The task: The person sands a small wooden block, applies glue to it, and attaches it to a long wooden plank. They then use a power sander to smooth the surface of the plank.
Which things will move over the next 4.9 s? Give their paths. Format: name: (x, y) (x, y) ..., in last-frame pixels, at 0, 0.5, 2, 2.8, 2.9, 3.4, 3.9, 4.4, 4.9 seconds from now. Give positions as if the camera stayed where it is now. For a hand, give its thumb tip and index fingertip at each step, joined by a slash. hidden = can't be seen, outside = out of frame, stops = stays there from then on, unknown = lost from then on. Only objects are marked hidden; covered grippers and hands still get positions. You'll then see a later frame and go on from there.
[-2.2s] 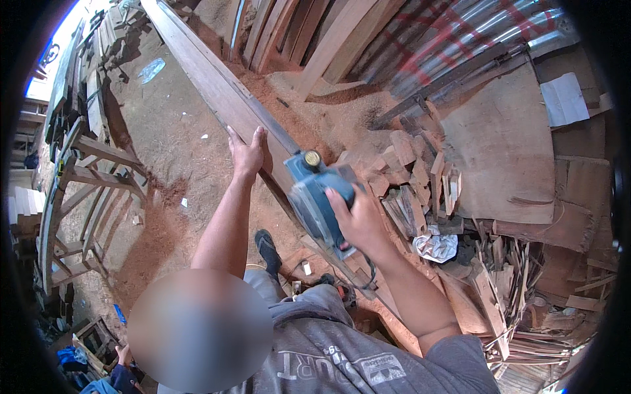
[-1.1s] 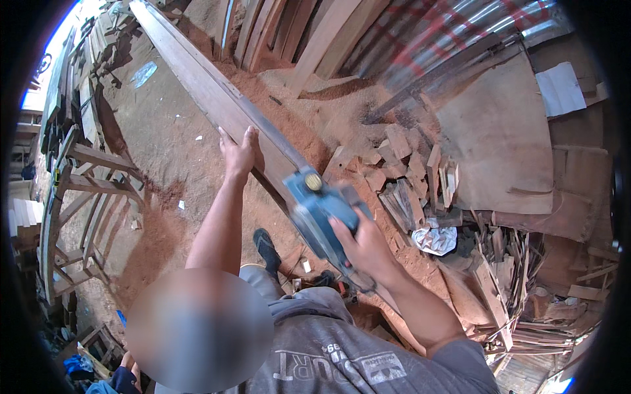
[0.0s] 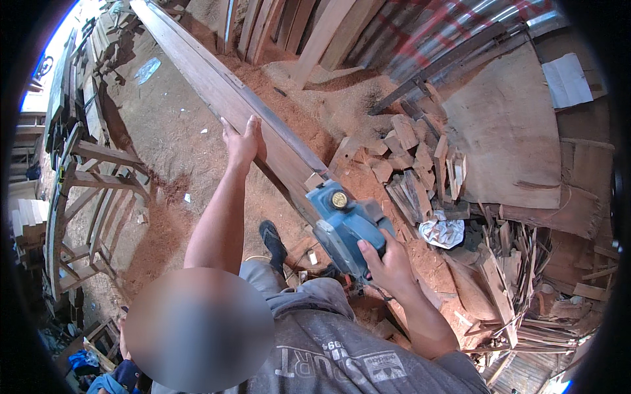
blue electric hand planer: (350, 230) (319, 185) (369, 208) (344, 219) (336, 210) (351, 226) (362, 263) (379, 277) (349, 244)
left hand: (254, 117)/(223, 119) (254, 117)/(224, 118) (246, 118)/(220, 118) (333, 198)/(325, 171) (323, 189)/(318, 161) (271, 129)/(228, 123) (270, 132)/(240, 131) (273, 131)/(250, 129) (271, 131)/(244, 130)
right hand: (361, 243)/(371, 236) (321, 178)/(332, 182) (388, 216)/(388, 225) (348, 227)/(359, 216) (341, 215)/(351, 208) (360, 240)/(366, 230) (374, 278)/(381, 264) (391, 297)/(396, 281) (359, 255)/(365, 242)

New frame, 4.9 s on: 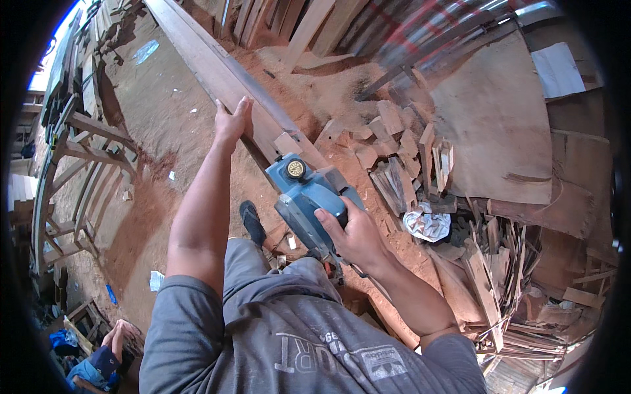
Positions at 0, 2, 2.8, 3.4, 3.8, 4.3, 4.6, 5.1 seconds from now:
blue electric hand planer: (313, 204) (384, 260) (327, 224) (306, 197) (387, 255) (351, 245) (334, 226) (304, 191)
left hand: (248, 100)/(224, 101) (315, 210)/(291, 205) (272, 198)/(271, 198) (241, 195)/(243, 196) (311, 197)/(296, 209) (309, 214)/(301, 196) (317, 213)/(314, 183) (288, 164)/(269, 144)
right hand: (321, 215)/(332, 205) (403, 274)/(402, 274) (339, 239)/(349, 229) (317, 202)/(328, 196) (405, 267)/(403, 269) (361, 263)/(370, 248) (341, 241)/(351, 227) (305, 195)/(318, 197)

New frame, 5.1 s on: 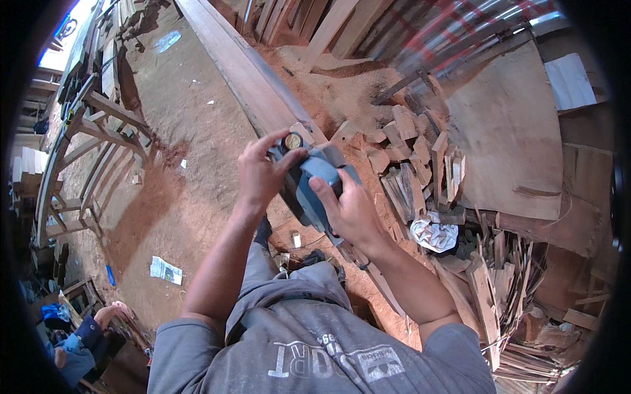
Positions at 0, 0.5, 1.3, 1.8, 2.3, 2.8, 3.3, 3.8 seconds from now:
blue electric hand planer: (314, 179) (398, 258) (382, 272) (371, 258) (353, 235) (327, 197) (331, 166) (303, 133)
left hand: (300, 152)/(283, 131) (326, 198)/(307, 204) (328, 200)/(306, 200) (312, 178)/(302, 185) (315, 205)/(311, 191) (312, 183)/(307, 151) (325, 147)/(319, 124) (292, 107)/(293, 86)
right hand: (314, 181)/(327, 187) (417, 270)/(411, 274) (398, 286)/(397, 284) (387, 279)/(392, 268) (368, 250)/(375, 243) (329, 207)/(342, 203) (334, 169)/(342, 179) (304, 116)/(314, 135)

